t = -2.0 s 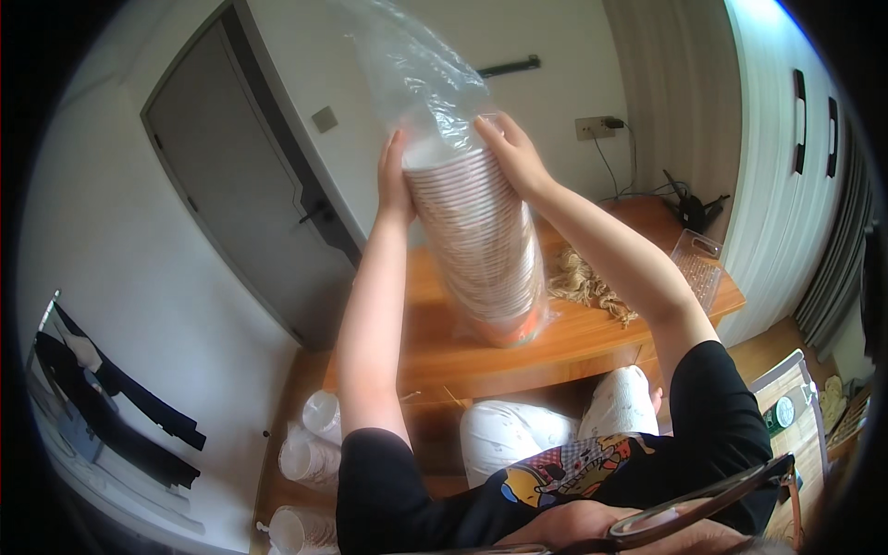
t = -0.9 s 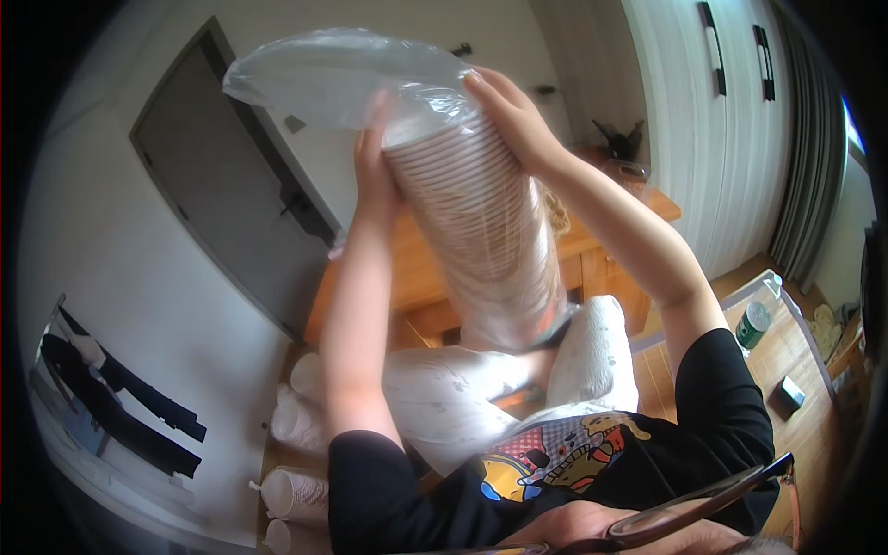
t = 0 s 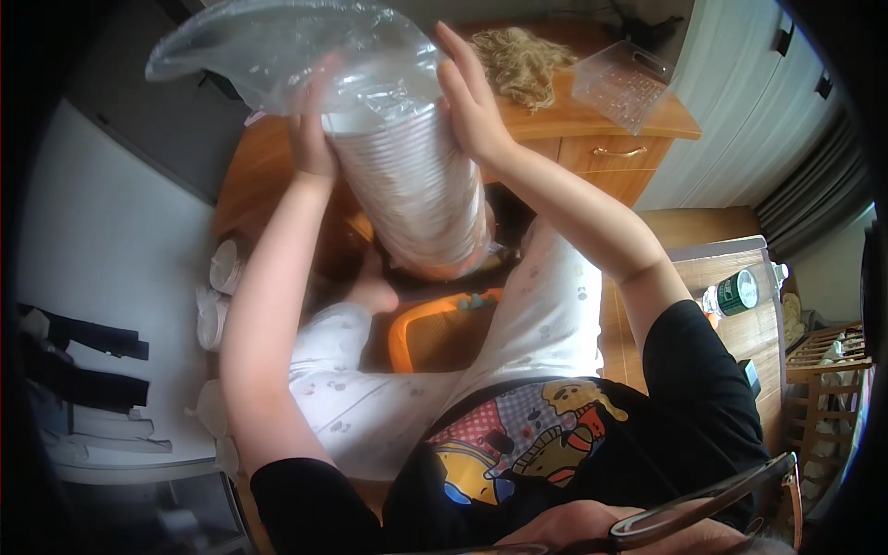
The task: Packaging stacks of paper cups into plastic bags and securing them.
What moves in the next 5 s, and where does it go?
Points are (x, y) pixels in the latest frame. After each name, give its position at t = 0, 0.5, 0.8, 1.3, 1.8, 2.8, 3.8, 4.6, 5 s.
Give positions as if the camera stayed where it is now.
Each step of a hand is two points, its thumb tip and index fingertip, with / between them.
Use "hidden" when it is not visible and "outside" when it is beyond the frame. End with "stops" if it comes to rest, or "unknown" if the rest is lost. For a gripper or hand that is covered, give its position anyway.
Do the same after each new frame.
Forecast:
stack of paper cups in clear plastic bag: (413, 178) (428, 187) (416, 190) (382, 189) (432, 136) (408, 153) (422, 170) (397, 140) (422, 182)
left hand: (318, 84)/(335, 57) (361, 132)/(365, 102) (349, 115)/(348, 78) (355, 78)/(342, 60) (446, 142)/(440, 118) (428, 122)/(435, 112) (444, 108)/(456, 89) outside (343, 95)/(355, 60)
right hand: (448, 63)/(446, 29) (461, 111)/(455, 71) (446, 123)/(451, 73) (386, 230)/(410, 76) (387, 140)/(393, 74) (357, 113)/(335, 67) (485, 210)/(470, 178) (416, 136)/(421, 132) (421, 116)/(419, 108)

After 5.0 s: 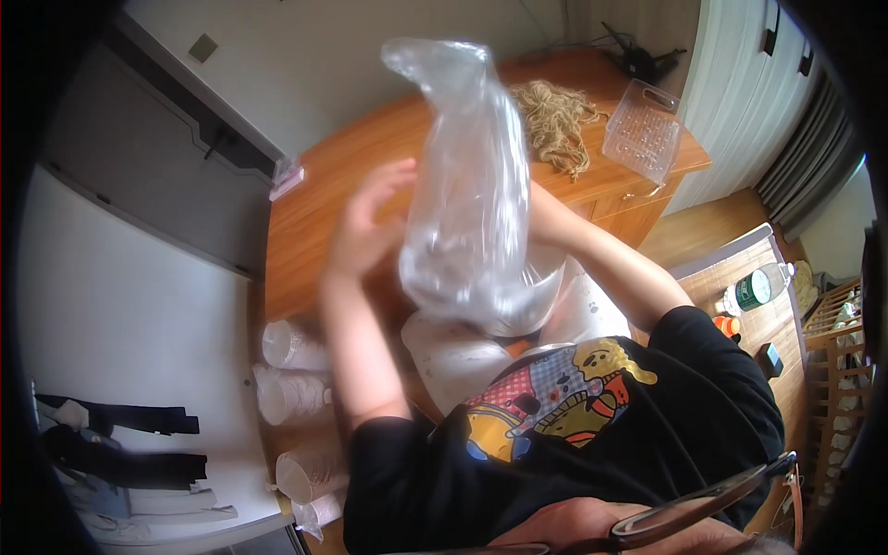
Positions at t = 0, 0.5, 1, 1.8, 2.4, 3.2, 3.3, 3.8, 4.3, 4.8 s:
stack of paper cups in clear plastic bag: (493, 275) (513, 291) (513, 280) (501, 283) (498, 288) (502, 288) (507, 288) (506, 290) (485, 281) (488, 289)
left hand: (418, 214)/(412, 166) (470, 264)/(476, 231) (529, 226)/(531, 189) (512, 265)/(499, 251) (509, 277)/(504, 256) (516, 266)/(502, 222) (520, 269)/(513, 231) (509, 250)/(510, 263) (478, 240)/(479, 235) (483, 251)/(476, 244)
right hand: (481, 212)/(473, 200) (472, 236)/(452, 213) (454, 223)/(454, 207) (435, 173)/(447, 183) (445, 212)/(451, 217) (440, 196)/(434, 190) (439, 205)/(426, 189) (454, 132)/(449, 142) (507, 101)/(508, 128) (506, 112)/(498, 137)

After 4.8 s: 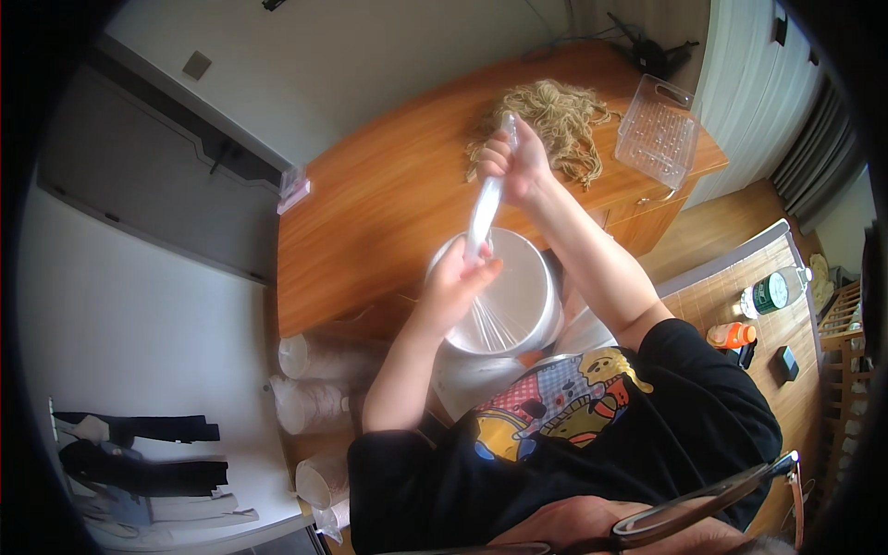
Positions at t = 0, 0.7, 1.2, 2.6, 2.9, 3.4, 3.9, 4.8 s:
stack of paper cups in clear plastic bag: (502, 298) (497, 296) (491, 273) (503, 291) (497, 289) (517, 284) (532, 276) (534, 274)
left hand: (496, 261)/(489, 254) (459, 244)/(458, 204) (453, 227)/(488, 228) (499, 320)/(496, 307) (525, 326)/(525, 319) (513, 284)/(516, 265) (518, 275)/(520, 246) (520, 268)/(522, 241)
right hand: (516, 114)/(509, 141) (506, 254)/(511, 229) (477, 346)/(471, 306) (526, 251)/(531, 237) (519, 245)/(508, 228) (479, 218)/(495, 196) (513, 218)/(512, 196) (545, 217)/(543, 205)

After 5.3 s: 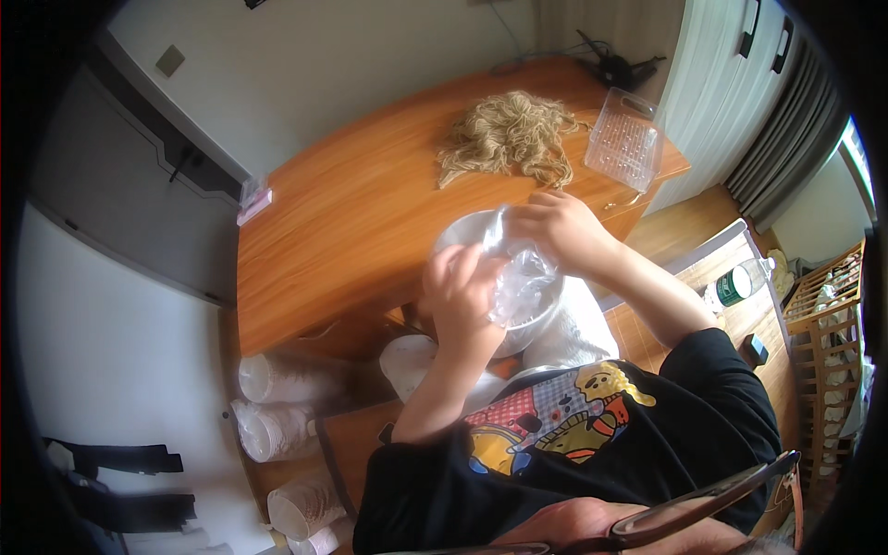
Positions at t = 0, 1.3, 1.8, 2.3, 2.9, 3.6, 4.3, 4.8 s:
stack of paper cups in clear plastic bag: (513, 287) (514, 290) (485, 270) (495, 293) (498, 311) (501, 295) (490, 294) (489, 290)
left hand: (502, 285)/(501, 261) (500, 294)/(496, 266) (520, 305)/(526, 286) (486, 322)/(480, 300) (451, 276)/(435, 245) (527, 204)/(541, 196) (482, 223)/(483, 205) (455, 220)/(457, 198)
right hand: (527, 241)/(513, 231) (508, 229)/(491, 211) (509, 226)/(493, 211) (495, 241)/(463, 210) (502, 292)/(497, 293) (508, 250)/(488, 242) (488, 263)/(471, 239) (491, 246)/(490, 222)

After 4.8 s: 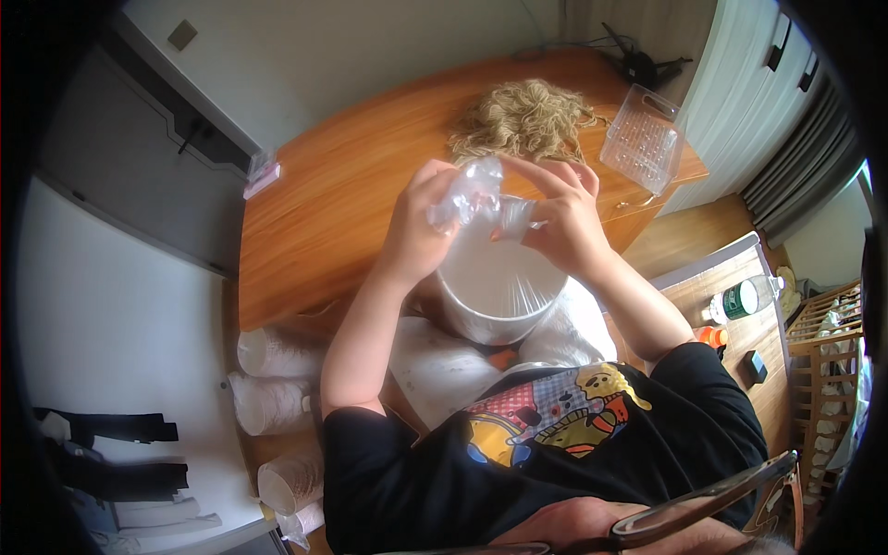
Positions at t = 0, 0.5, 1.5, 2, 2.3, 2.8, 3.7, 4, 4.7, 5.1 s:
stack of paper cups in clear plastic bag: (499, 277) (506, 282) (512, 283) (518, 278) (514, 277) (515, 275) (512, 301) (505, 314) (483, 314) (512, 316)
left hand: (469, 204)/(474, 182) (500, 227)/(503, 173) (438, 226)/(471, 226) (512, 223)/(495, 174) (496, 211)/(486, 183) (491, 214)/(482, 186) (461, 207)/(466, 185) (453, 197)/(442, 178) (424, 150)/(423, 133) (423, 141)/(424, 114)
right hand: (504, 233)/(505, 209) (501, 243)/(501, 229) (511, 228)/(515, 229) (516, 212)/(510, 208) (510, 206)/(507, 200) (508, 188)/(513, 181) (484, 181)/(474, 146) (476, 187)/(471, 160) (462, 188)/(468, 201) (478, 154)/(487, 180)

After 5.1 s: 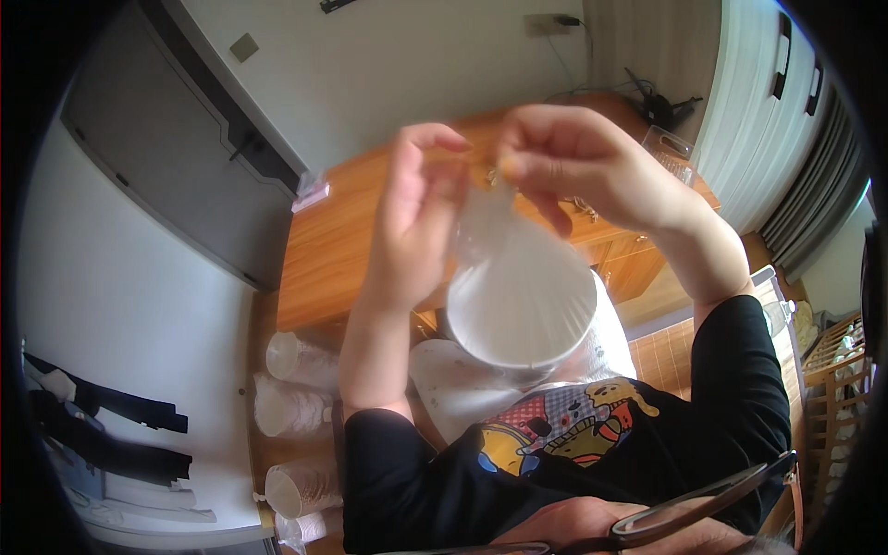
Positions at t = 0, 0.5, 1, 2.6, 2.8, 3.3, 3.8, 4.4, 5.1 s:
stack of paper cups in clear plastic bag: (523, 302) (519, 309) (530, 305) (438, 342) (360, 361) (224, 444) (185, 482) outside outside
left hand: (459, 163)/(461, 142) (452, 291)/(454, 149) (527, 249)/(514, 203) (410, 217)/(395, 188) (173, 211)/(207, 190) unknown
right hand: (498, 171)/(506, 194) (493, 170)/(499, 195) (493, 157)/(498, 174) (503, 143)/(453, 125) (573, 118)/(519, 91) (549, 177)/(543, 177) (586, 166)/(579, 165) (531, 166)/(526, 166) (551, 148)/(542, 146)

